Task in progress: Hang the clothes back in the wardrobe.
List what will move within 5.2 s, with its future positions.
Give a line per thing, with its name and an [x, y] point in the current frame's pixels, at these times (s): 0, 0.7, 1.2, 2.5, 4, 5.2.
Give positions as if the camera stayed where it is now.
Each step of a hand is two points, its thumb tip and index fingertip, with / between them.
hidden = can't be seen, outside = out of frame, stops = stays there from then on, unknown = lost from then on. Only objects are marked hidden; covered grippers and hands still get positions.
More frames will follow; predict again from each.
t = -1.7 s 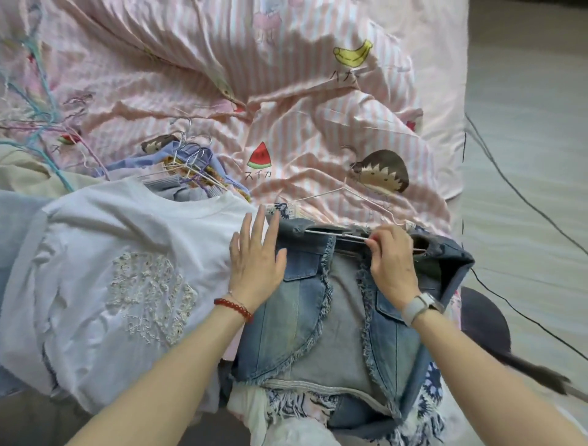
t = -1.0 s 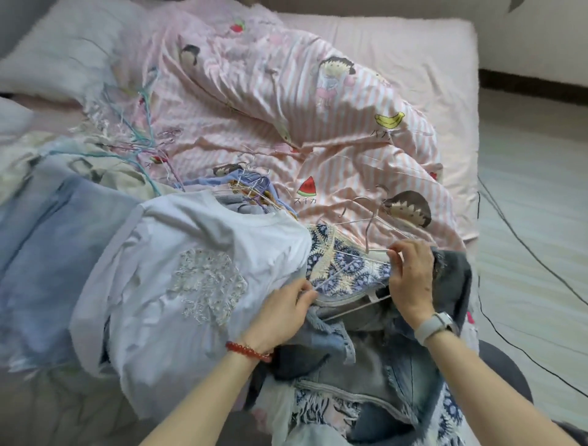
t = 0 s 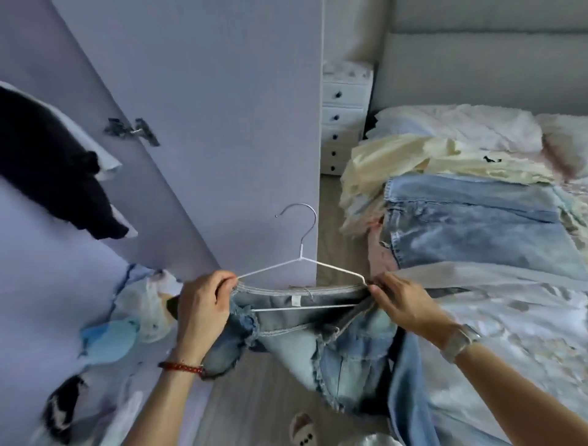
frayed denim jacket on hanger: [308, 340] [46, 321] [74, 266] outside outside hidden
left hand: [232, 277]/[233, 282] outside outside outside outside outside
right hand: [368, 285]/[370, 286] [118, 228]/[118, 229] [101, 207]/[98, 209] [47, 215]/[61, 221] [33, 128]/[23, 110] outside

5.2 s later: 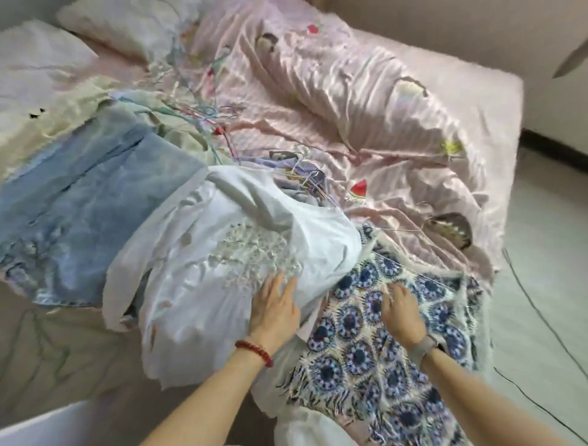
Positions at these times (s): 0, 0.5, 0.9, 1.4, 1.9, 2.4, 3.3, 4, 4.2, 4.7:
blue and cream crochet cardigan on hanger: [386, 345] [393, 331] [404, 332] [421, 358] [303, 330] outside hidden hidden hidden hidden
left hand: [294, 296]/[294, 266] [332, 288]/[333, 265] [377, 237]/[378, 215] [411, 276]/[405, 283] [189, 267]/[194, 272] outside unknown
right hand: [385, 292]/[388, 288] [433, 249]/[439, 255] [470, 274]/[467, 281] [497, 274]/[495, 277] [299, 214]/[307, 209] outside unknown

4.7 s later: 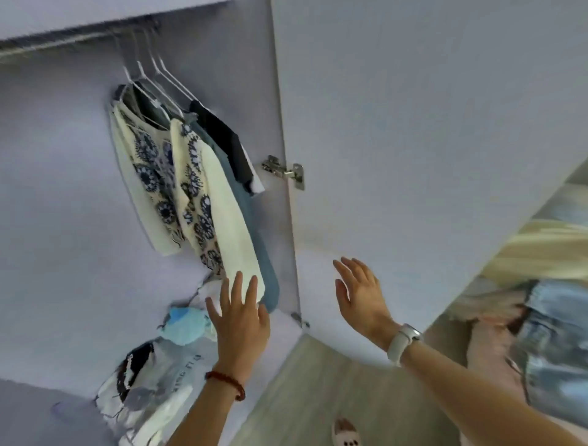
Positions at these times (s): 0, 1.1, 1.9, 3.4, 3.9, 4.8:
white embellished sweatshirt on hanger: hidden outside outside [228, 400] [162, 290] [174, 202]
left hand: [261, 323]/[255, 289] outside outside [127, 338]/[113, 322] [8, 202]/outside [68, 153]/outside
right hand: [337, 279]/[333, 267] outside unknown

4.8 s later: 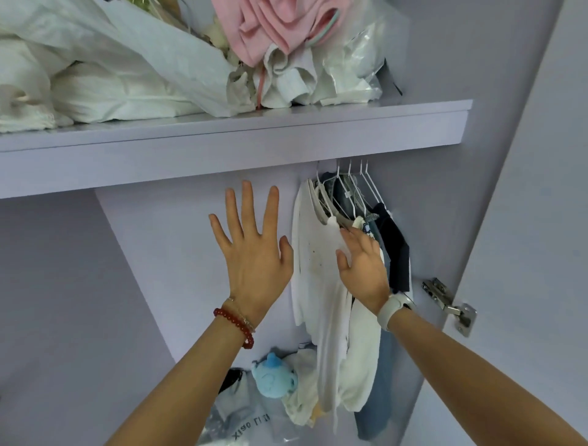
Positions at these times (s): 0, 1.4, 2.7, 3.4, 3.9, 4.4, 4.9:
white embellished sweatshirt on hanger: [326, 285] hidden hidden [336, 351] stops
grey lettered collared top on hanger: hidden hidden hidden outside outside [274, 397] [300, 273]

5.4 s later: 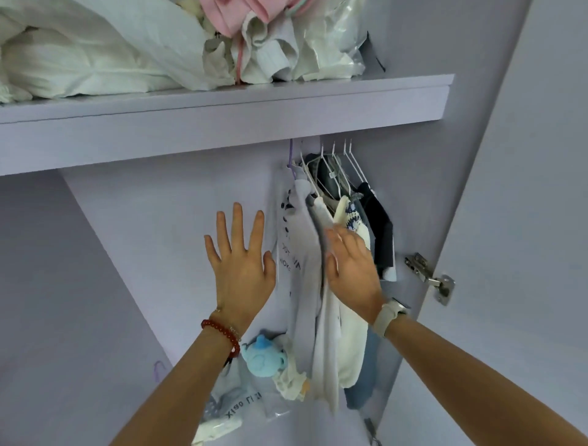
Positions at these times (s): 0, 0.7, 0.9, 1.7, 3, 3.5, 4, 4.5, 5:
white T-shirt with pink paw prints on hanger: hidden hidden hidden hidden hidden outside [279, 389] [260, 278] [272, 274]
left hand: [266, 250]/[258, 211] outside outside unknown
right hand: [330, 252]/[328, 232] outside unknown

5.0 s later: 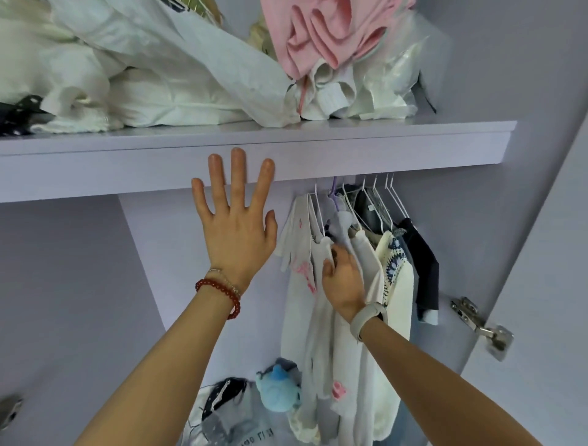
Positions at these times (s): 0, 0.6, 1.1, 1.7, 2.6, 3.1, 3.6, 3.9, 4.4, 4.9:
white T-shirt with pink paw prints on hanger: [308, 303] [315, 292] stops
pink T-shirt with red lettering on hanger: hidden hidden hidden hidden hidden hidden outside outside [291, 420] [270, 299]
left hand: [266, 207]/[262, 157] [357, 430]/[349, 389] unknown
right hand: [329, 260]/[330, 247] outside/[464, 437] unknown

